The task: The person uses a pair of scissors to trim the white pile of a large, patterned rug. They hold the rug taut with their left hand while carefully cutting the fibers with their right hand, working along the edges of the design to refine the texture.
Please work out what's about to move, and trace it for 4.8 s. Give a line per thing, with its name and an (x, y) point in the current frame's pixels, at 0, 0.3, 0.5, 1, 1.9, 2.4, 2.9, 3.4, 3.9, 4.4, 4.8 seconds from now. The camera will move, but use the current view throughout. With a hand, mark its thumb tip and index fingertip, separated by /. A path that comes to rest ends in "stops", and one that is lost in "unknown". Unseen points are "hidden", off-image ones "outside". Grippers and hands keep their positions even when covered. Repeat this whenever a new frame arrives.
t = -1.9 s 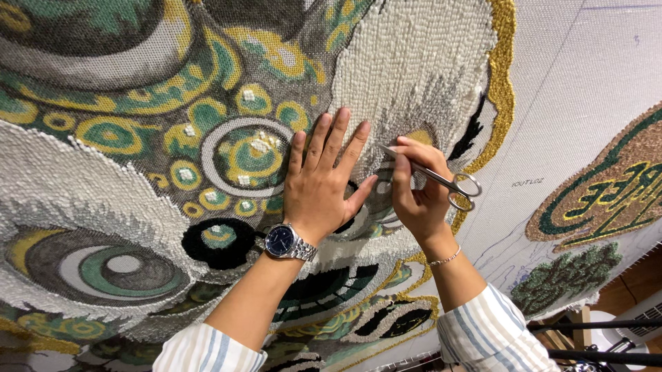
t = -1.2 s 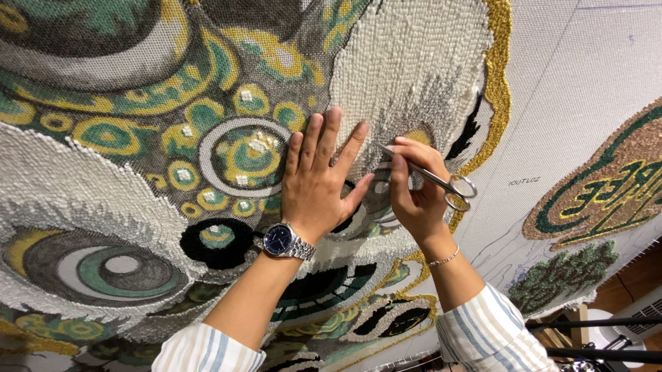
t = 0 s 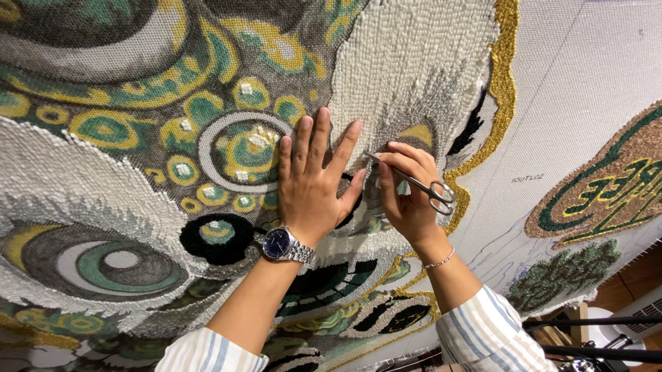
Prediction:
small silver scissors: (414, 182) (421, 185) (417, 182) (416, 180) (411, 180) (408, 179) (414, 183) (411, 178) (431, 185) (421, 178) (416, 176)

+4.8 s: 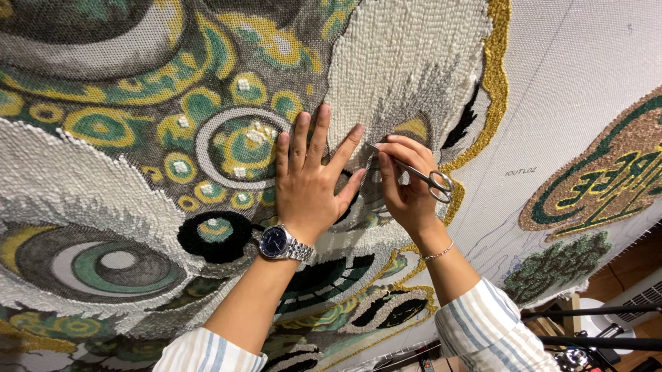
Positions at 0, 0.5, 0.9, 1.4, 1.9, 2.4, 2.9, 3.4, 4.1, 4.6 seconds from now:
small silver scissors: (414, 172) (428, 177) (423, 175) (412, 173) (429, 178) (425, 177) (428, 181) (428, 182) (453, 181) (451, 172)
left hand: (362, 170)/(361, 127) (362, 170)/(362, 128) (362, 171)/(361, 128) (361, 171)/(359, 129) (362, 171)/(360, 129) (361, 172)/(360, 129) (361, 172)/(361, 130) (363, 177)/(361, 131) (366, 210)/(343, 157) (368, 231)/(343, 181)
right hand: (384, 156)/(384, 149) (391, 158)/(392, 151) (387, 159)/(388, 151) (382, 158)/(382, 152) (393, 159)/(393, 152) (389, 160)/(389, 154) (391, 162)/(390, 155) (393, 162)/(393, 156) (426, 171)/(423, 164) (425, 169)/(418, 163)

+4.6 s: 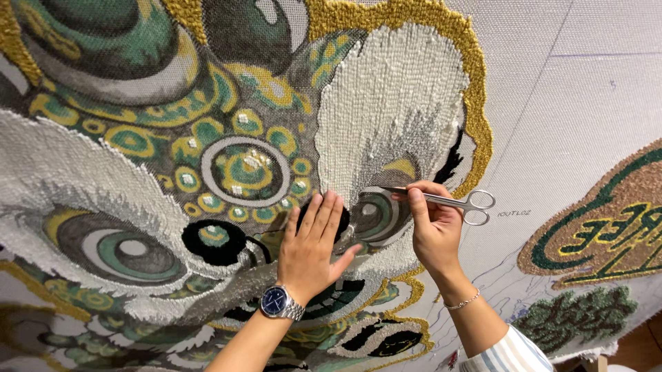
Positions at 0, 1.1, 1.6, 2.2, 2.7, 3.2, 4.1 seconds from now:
small silver scissors: (439, 199) (379, 201) stops
left hand: (358, 247)/(338, 198) (347, 219)/(325, 172) (345, 215)/(328, 172) stops
right hand: (414, 194)/(409, 188) (349, 188)/(349, 179) (356, 187)/(354, 179) (354, 185)/(353, 178) stops

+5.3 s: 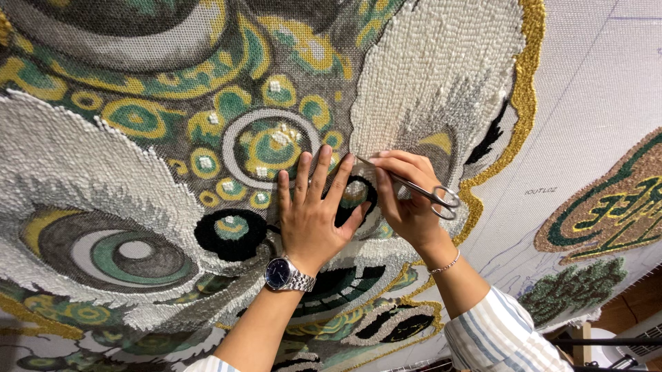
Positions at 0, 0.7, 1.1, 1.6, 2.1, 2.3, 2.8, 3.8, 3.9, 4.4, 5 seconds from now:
small silver scissors: (414, 187) (477, 180) (472, 174) (471, 169) (471, 168) (465, 164) (469, 174) (461, 165) (474, 171) (475, 166) (454, 146)
left hand: (365, 205)/(351, 159) (372, 200)/(347, 162) (383, 188)/(352, 158) (402, 171)/(396, 116) (400, 174)/(401, 121) (403, 174)/(400, 120) (404, 173)/(385, 112) (390, 166)/(363, 105) (390, 166)/(363, 105) (394, 171)/(383, 113) (399, 180)/(396, 123)
right hand: (378, 169)/(377, 161) (443, 159)/(445, 149) (435, 153)/(435, 143) (432, 146)/(434, 136) (436, 147)/(436, 136) (427, 143)/(432, 134) (428, 150)/(429, 141) (423, 143)/(423, 136) (434, 145)/(434, 138) (434, 141)/(436, 130) (418, 126)/(421, 117)

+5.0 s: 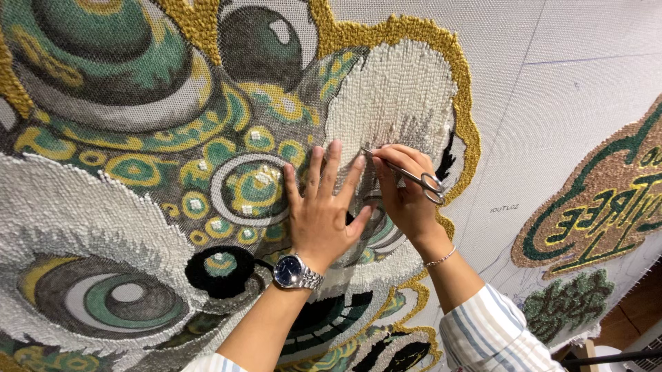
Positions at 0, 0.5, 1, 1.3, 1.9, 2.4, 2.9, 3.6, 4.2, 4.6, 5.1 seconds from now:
small silver scissors: (409, 175) (415, 172) (418, 170) (411, 166) (420, 172) (424, 174) (419, 169) (427, 168) (411, 152) (410, 154) (415, 154)
left hand: (371, 207)/(362, 160) (369, 206)/(362, 159) (370, 201)/(362, 158) (370, 204)/(363, 157) (372, 204)/(367, 161) (377, 204)/(368, 160) (377, 205)/(368, 160) (375, 194)/(364, 146) stops
right hand: (378, 161)/(379, 154) (379, 159)/(381, 152) (383, 159)/(382, 153) (376, 155)/(377, 150) (383, 157)/(384, 150) (388, 158)/(389, 151) (382, 153)/(383, 147) (389, 151)/(390, 144) (376, 143)/(379, 138) stops

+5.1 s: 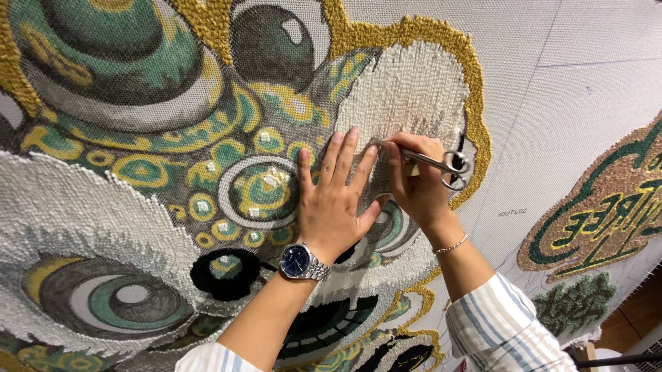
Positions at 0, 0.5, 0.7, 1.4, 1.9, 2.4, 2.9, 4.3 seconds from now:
small silver scissors: (425, 159) (431, 161) (442, 166) (420, 153) (426, 154) (416, 150) (423, 155) (404, 148)
left hand: (381, 201)/(373, 148) (381, 201)/(376, 152) (381, 199)/(373, 151) (376, 208)/(367, 150) (377, 201)/(360, 142) (373, 191)/(347, 129) (374, 186)/(348, 127) (368, 186)/(340, 122)
right hand: (389, 147)/(391, 142) (394, 149)/(396, 145) (404, 153)/(405, 148) (379, 139)/(382, 132) (384, 139)/(385, 131) (376, 138)/(378, 132) (381, 142)/(383, 134) (369, 141)/(372, 132)

